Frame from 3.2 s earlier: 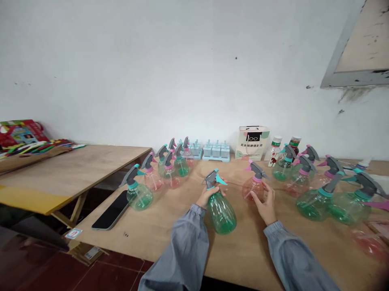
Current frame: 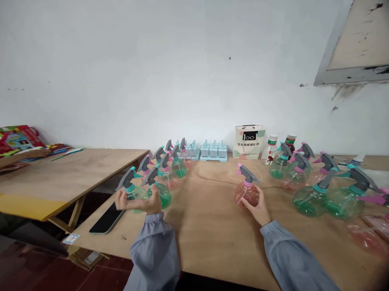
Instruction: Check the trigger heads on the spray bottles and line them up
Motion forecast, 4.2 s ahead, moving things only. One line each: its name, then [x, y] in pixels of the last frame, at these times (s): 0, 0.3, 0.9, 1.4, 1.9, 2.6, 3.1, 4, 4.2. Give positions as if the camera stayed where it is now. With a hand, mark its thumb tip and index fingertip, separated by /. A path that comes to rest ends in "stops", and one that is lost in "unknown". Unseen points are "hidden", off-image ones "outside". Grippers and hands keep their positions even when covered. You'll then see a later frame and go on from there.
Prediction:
pink spray bottle: [247, 191] [231, 197] [222, 201] [219, 197] [218, 206] [221, 208] [213, 199] [200, 185] [201, 185]
green spray bottle: [312, 198] [312, 198] [312, 198] [259, 195] [250, 188] stops
left hand: [164, 179]/[155, 172] [241, 199]/[219, 175] [226, 190]/[223, 176] [217, 178]/[221, 167] [215, 187]/[218, 174] [218, 188]/[219, 180] unknown
right hand: [241, 198]/[252, 185] [231, 210]/[234, 192] [306, 194]/[337, 190] [257, 196]/[268, 186] [249, 192]/[257, 182] [249, 194]/[256, 184] [249, 194]/[256, 184] [248, 194]/[260, 183] [247, 195]/[260, 183]

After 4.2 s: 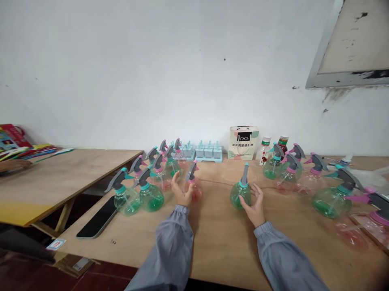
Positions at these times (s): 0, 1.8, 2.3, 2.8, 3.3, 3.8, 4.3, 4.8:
pink spray bottle: [193, 187] [193, 157] stops
green spray bottle: [241, 192] [216, 195] [210, 198] [208, 201] [207, 200] [206, 206] stops
pink spray bottle: [288, 178] [288, 178] [288, 178] [266, 181] [245, 184] [242, 187] stops
left hand: [192, 182]/[181, 173] [226, 187]/[217, 171] [215, 186]/[211, 170] [208, 182]/[208, 169] [205, 180]/[207, 177] [207, 185]/[210, 179] stops
right hand: [240, 196]/[252, 183] [217, 204]/[223, 187] [275, 177]/[296, 174] unknown

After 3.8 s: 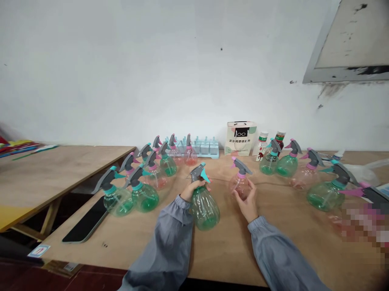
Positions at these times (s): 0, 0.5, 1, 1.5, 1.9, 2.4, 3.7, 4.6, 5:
green spray bottle: [204, 204] [205, 202] [205, 202] [199, 195] [188, 180] [187, 163] stops
pink spray bottle: [241, 184] [240, 185] [240, 185] [236, 186] [235, 186] [235, 186] [208, 198] [206, 210] [207, 211]
green spray bottle: [269, 161] [269, 161] [269, 161] [269, 161] [269, 161] [269, 161] [270, 159] [242, 191] [241, 190]
left hand: [205, 182]/[207, 176] [205, 182]/[208, 175] [207, 182]/[209, 174] [206, 179]/[204, 170] [191, 167]/[187, 166] [192, 155]/[186, 154] [215, 188]/[210, 173] [206, 186]/[209, 184] [207, 186]/[210, 185]
right hand: [236, 190]/[248, 180] [235, 191]/[247, 180] [235, 191]/[247, 180] [232, 193]/[242, 181] [232, 193]/[242, 181] [231, 193]/[240, 181] [261, 157]/[277, 159] [235, 194]/[247, 183] [235, 194]/[247, 183]

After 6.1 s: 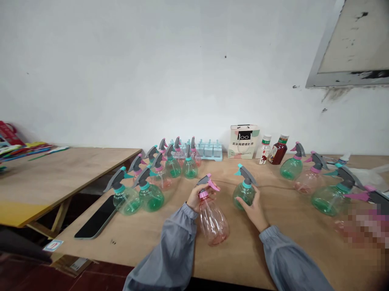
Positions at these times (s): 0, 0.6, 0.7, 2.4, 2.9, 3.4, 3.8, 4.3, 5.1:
pink spray bottle: [212, 217] [213, 217] [210, 213] [183, 178] stops
green spray bottle: [244, 192] [244, 192] [244, 192] [221, 201] [218, 203] [216, 204] [219, 213] stops
pink spray bottle: [365, 224] [365, 224] [365, 224] [365, 224] [311, 207] [277, 196] [258, 190] stops
left hand: [209, 184]/[214, 185] [208, 183]/[210, 188] [208, 183]/[210, 186] [226, 191]/[216, 175] [223, 194]/[217, 175] [218, 188]/[217, 176] [217, 184]/[215, 183] [216, 182]/[218, 178] [215, 182]/[216, 178]
right hand: [238, 196]/[250, 185] [238, 196]/[250, 185] [238, 196]/[250, 185] [264, 201]/[272, 185] unknown

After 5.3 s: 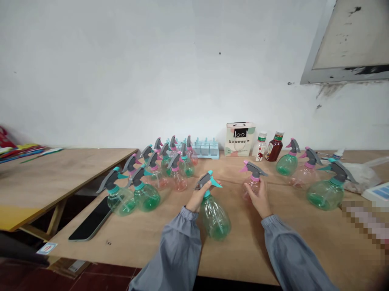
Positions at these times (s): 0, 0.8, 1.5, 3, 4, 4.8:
green spray bottle: [215, 213] [170, 197] stops
pink spray bottle: [253, 187] [254, 187] [239, 192] [212, 210] hidden [212, 207]
green spray bottle: [327, 192] [327, 192] [327, 192] [284, 191] [255, 187] [255, 187]
left hand: [211, 180]/[212, 175] [166, 178]/[164, 179] [223, 193]/[210, 176] [198, 175]/[209, 177] unknown
right hand: [246, 184]/[254, 177] [246, 185]/[253, 178] [238, 194]/[243, 180] [272, 193]/[293, 185] [247, 191]/[262, 180] [248, 192]/[262, 180]

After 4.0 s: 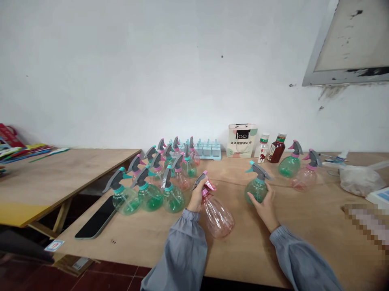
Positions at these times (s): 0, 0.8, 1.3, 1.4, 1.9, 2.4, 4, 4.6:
pink spray bottle: hidden [215, 208] [210, 192] [210, 192] [211, 164] [207, 155] stops
green spray bottle: [257, 188] [256, 189] [257, 189] [256, 189] [255, 190] [250, 191] [217, 201] [218, 204]
pink spray bottle: [306, 175] [306, 175] [306, 175] [306, 175] [306, 175] [306, 175] [265, 182] [253, 187]
right hand: [249, 192]/[264, 182] [249, 193]/[264, 181] [249, 193]/[263, 181] [249, 193]/[263, 181] [249, 194]/[262, 181] [248, 197]/[258, 183] [255, 187]/[269, 179] [245, 192]/[258, 182]

